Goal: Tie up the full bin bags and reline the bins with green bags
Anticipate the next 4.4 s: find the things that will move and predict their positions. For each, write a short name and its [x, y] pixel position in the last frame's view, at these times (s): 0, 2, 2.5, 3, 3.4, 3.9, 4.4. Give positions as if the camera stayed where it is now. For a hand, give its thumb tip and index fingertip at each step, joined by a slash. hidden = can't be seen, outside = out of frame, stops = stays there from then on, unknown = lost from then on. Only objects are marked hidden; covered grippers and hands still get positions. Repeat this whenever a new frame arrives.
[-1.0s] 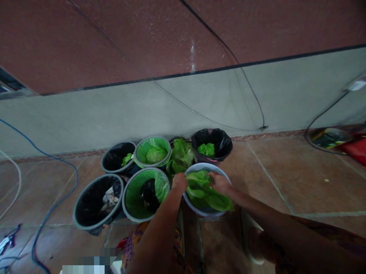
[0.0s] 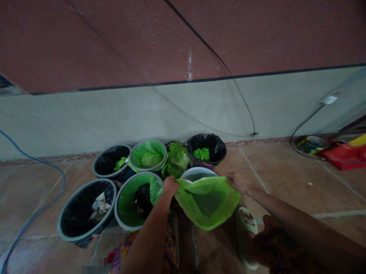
green plastic bin bag: [207, 201] [201, 196] [203, 197] [207, 210] [211, 208] [211, 208] [210, 210]
left hand: [175, 182]/[176, 180] [180, 182]/[179, 184] [178, 186]/[177, 186] [182, 207]/[179, 197] [202, 185]/[198, 171] [189, 182]/[190, 179] [195, 186]/[195, 186]

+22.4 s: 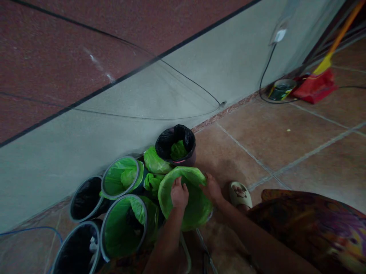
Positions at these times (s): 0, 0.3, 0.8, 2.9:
left hand: [183, 185]/[181, 176] [168, 168]/[170, 168] [174, 177]/[173, 176] [162, 186]/[160, 178]
right hand: [203, 184]/[205, 174] [194, 166]/[193, 166] [191, 174]/[191, 172] [195, 181]/[198, 173]

